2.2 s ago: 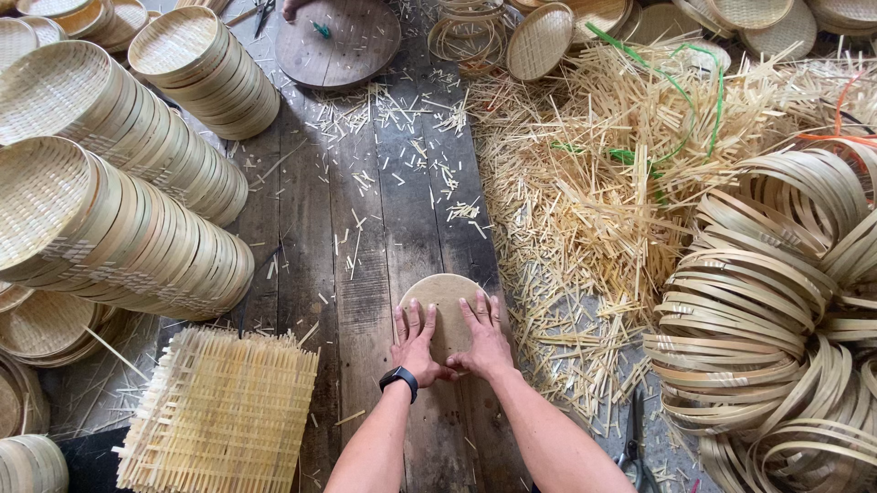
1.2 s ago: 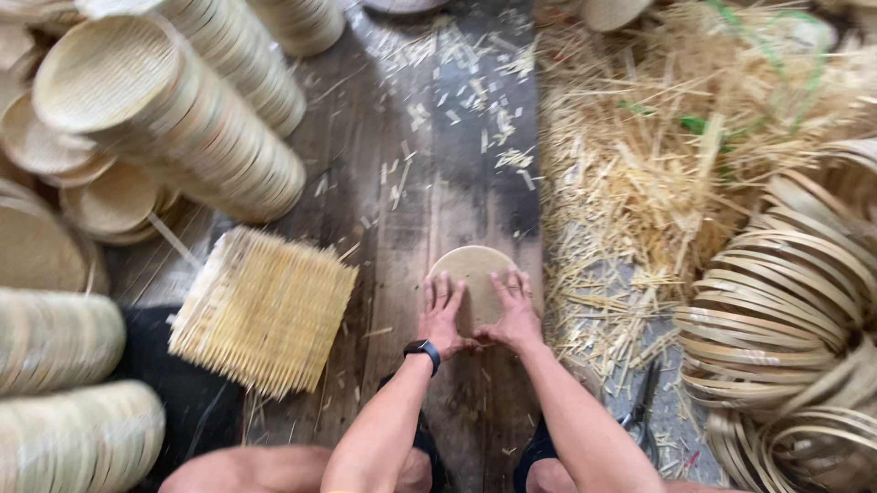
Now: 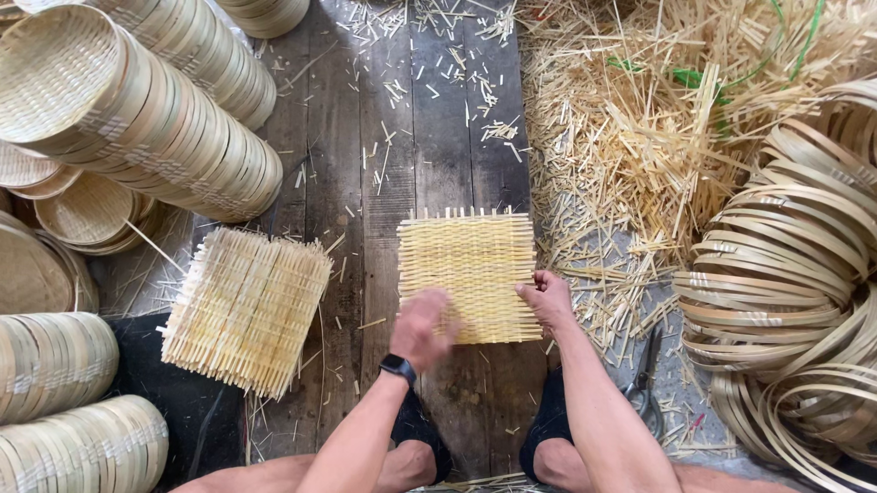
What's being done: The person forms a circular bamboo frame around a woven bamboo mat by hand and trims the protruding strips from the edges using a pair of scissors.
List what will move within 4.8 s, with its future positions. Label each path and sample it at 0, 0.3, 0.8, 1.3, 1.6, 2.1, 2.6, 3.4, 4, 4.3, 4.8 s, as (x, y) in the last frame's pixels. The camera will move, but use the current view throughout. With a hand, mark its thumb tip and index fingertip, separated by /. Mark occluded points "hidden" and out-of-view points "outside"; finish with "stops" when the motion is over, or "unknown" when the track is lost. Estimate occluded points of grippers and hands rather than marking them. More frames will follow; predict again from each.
thin bamboo hoop: hidden hidden hidden hidden outside (558, 207) (480, 278) (539, 366) (488, 284) (491, 307) (487, 269)
left hand: (460, 315)/(451, 293) (419, 290)/(409, 286) (404, 288)/(395, 284) (406, 282)/(383, 275) (409, 256)/(366, 245) (449, 208)/(474, 205) (433, 234)/(414, 216) (462, 242)/(470, 294) (400, 225)/(415, 235) (437, 231)/(431, 254) (409, 234)/(419, 252)
right hand: (517, 289)/(524, 279) (524, 287)/(535, 276) outside outside outside (658, 214)/(642, 220) (512, 290)/(513, 273) (492, 287)/(494, 279) (571, 223)/(552, 243) (544, 236)/(542, 263) (553, 225)/(553, 252)

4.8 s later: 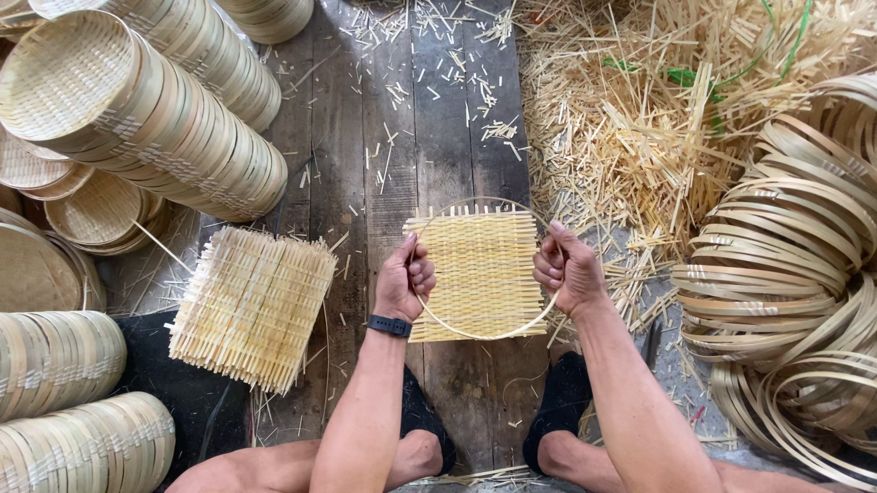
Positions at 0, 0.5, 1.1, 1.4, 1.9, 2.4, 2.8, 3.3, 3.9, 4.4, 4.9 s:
woven bamboo mat: (474, 275) (474, 275) (474, 275) (474, 275) (474, 275) (474, 275) (474, 252) (479, 253) (471, 270) stops
thin bamboo hoop: (486, 268) (469, 266) (468, 281) (468, 279) (469, 281) (468, 285) (473, 274) (478, 265) (471, 278) stops
left hand: (409, 234)/(420, 252) (411, 254)/(409, 257) (416, 283)/(410, 277) (415, 280)/(409, 276) (417, 280)/(410, 277) (416, 282)/(408, 278) (451, 234)/(449, 221) (460, 224)/(460, 224) (458, 224)/(456, 227) (457, 222)/(450, 235) (413, 231)/(405, 226)
right hand: (551, 224)/(551, 251) (524, 258)/(526, 254) (520, 272)/(524, 268) (518, 270)/(522, 266) (519, 271)/(524, 266) (518, 272)/(525, 266) (447, 316)/(449, 272) (444, 322)/(437, 281) (475, 224)/(470, 225) (485, 225)/(492, 256) (427, 231)/(438, 230)

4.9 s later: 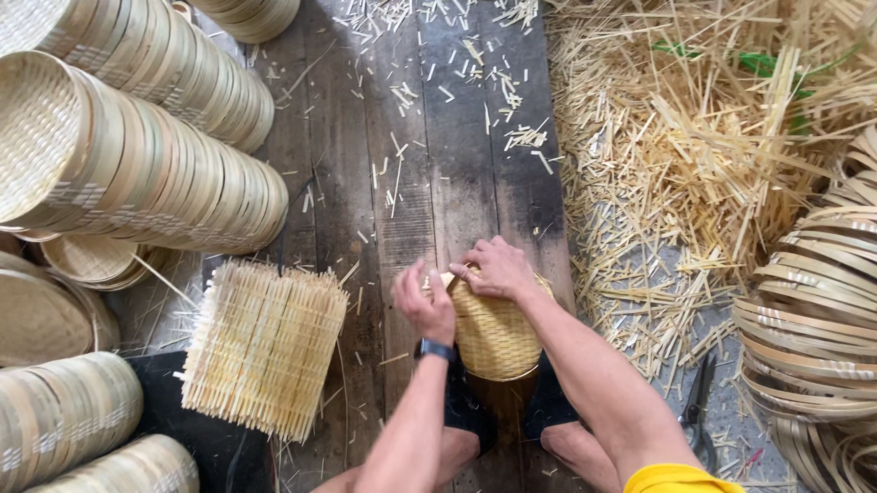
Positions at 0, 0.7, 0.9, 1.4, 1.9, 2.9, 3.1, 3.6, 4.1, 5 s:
round wooden mold: hidden hidden hidden hidden (508, 319) (526, 313) (532, 315) (542, 315) (546, 318) (541, 325)
woven bamboo mat: (496, 325) (494, 330) (492, 332) (496, 318) (511, 313) (528, 313) (532, 318) (540, 320) (544, 325) (539, 331)
thin bamboo hoop: (496, 325) (494, 330) (492, 332) (495, 318) (509, 321) (524, 317) (529, 320) (537, 322) (542, 326) (537, 332)
large metal scissors: (696, 415) (696, 415) (696, 415) (696, 415) (682, 429) (649, 350) (623, 325) (613, 311) (594, 302) (590, 302)
left hand: (435, 271)/(425, 264) (441, 294)/(443, 305) (439, 296)/(440, 302) (487, 289)/(470, 264) (510, 381)/(516, 366) (529, 358)/(499, 285) (527, 344)/(520, 282) (574, 326)/(529, 289) (573, 344)/(546, 293) (550, 353)/(531, 287)
right hand: (450, 270)/(464, 261) (441, 278)/(468, 277) (442, 278)/(466, 277) (723, 341)/(732, 329) (659, 453)/(696, 448) (637, 365)/(657, 365) (625, 344)/(651, 326) (620, 323)/(649, 313) (610, 314)/(636, 305) (607, 316)/(629, 305)

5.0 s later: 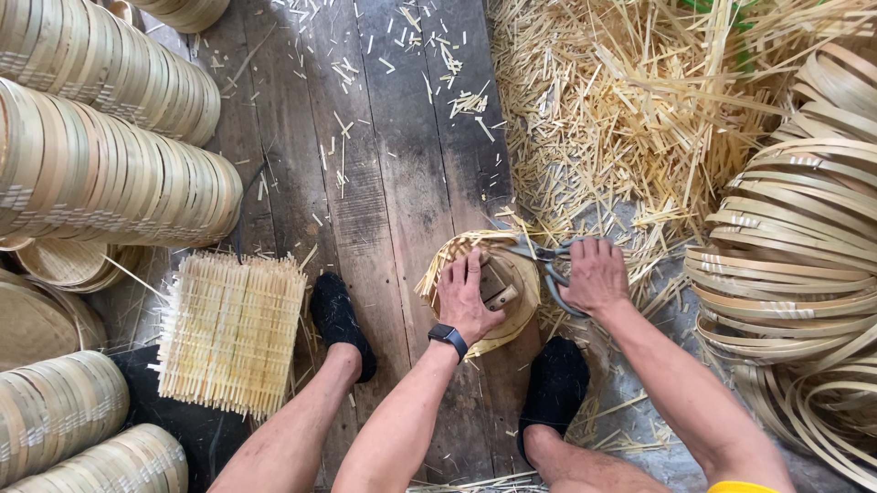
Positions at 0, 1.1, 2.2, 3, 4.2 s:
left hand: (500, 312)/(476, 249) (489, 322)/(489, 252) (505, 310)/(493, 258) (500, 294)/(439, 255) (492, 334)/(499, 274)
right hand: (564, 271)/(585, 259) (583, 261)/(592, 262) (559, 271)/(580, 256) (563, 270)/(583, 259) (556, 273)/(573, 253)

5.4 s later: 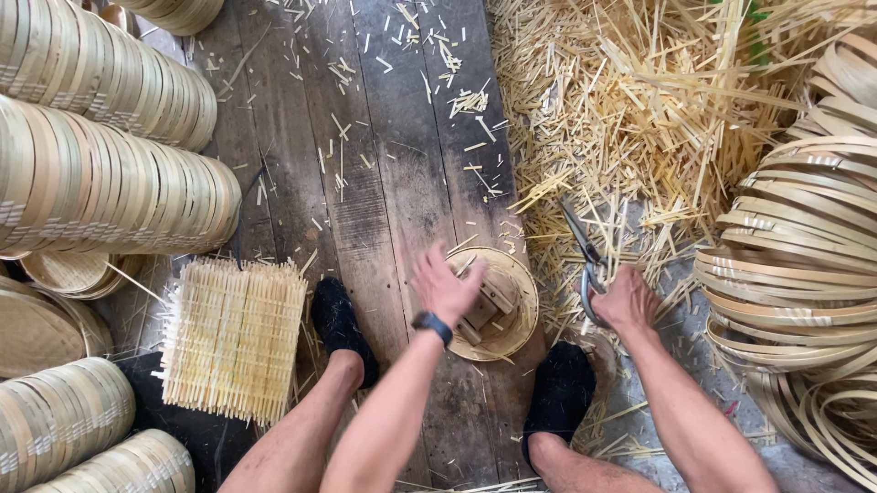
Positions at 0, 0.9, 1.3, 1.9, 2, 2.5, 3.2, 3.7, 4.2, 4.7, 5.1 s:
round wooden mold: (485, 304) (485, 304) (493, 307) (484, 309) (483, 308) (489, 289) (487, 281) (510, 285) (514, 295) (561, 296) (486, 301)
woven bamboo mat: (485, 304) (487, 304) (494, 308) (485, 310) (486, 309) (492, 293) (475, 278) (495, 280) (468, 288) (363, 152) (284, 26)
thin bamboo hoop: (485, 304) (487, 304) (494, 308) (485, 310) (486, 309) (492, 293) (475, 278) (495, 280) (468, 288) (363, 152) (284, 26)
large metal scissors: (591, 260) (607, 241) (617, 250) stops
left hand: (479, 266)/(440, 248) (484, 255)/(472, 238) (506, 254)/(493, 249) (439, 293)/(435, 287) (439, 292)/(431, 288) (452, 317)/(460, 316) (446, 308)/(444, 291) (470, 276)/(473, 258) (423, 271)/(439, 275) (336, 227)/(347, 222) (453, 296)/(455, 289)
right hand: (591, 289)/(619, 288) (606, 284)/(630, 253) (536, 291)/(540, 292) (535, 306)/(540, 302) (536, 307)/(540, 303) (528, 317)/(527, 324) (530, 303)/(559, 273) (496, 308)/(525, 277) (527, 314)/(529, 278) (582, 317)/(575, 287) (530, 302)/(505, 291)

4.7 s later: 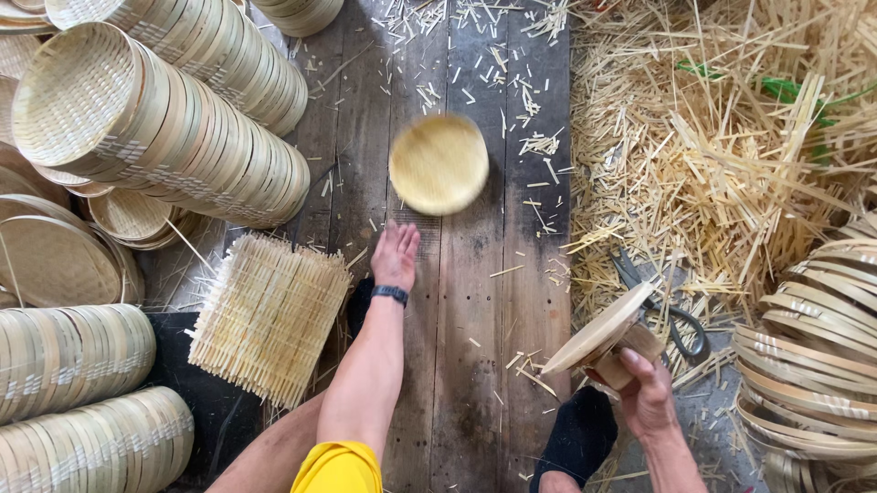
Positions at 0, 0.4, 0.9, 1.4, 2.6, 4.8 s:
round wooden mold: (607, 333) (525, 325) (510, 314) (510, 301) hidden hidden
woven bamboo mat: (438, 164) (410, 37) stops
thin bamboo hoop: (438, 164) (410, 37) stops
woven bamboo mat: (271, 319) (271, 319) (273, 305) (263, 304) (509, 300) (514, 287)
left hand: (398, 226)/(407, 224) (491, 315)/(493, 310) (325, 322)/(298, 292) (282, 298)/(286, 279) (456, 300)/(448, 291) (502, 357)/(522, 296)
right hand: (627, 355)/(618, 329) (580, 331)/(550, 318) (546, 340)/(534, 342) (577, 338)/(565, 339) (560, 315)/(571, 310) outside

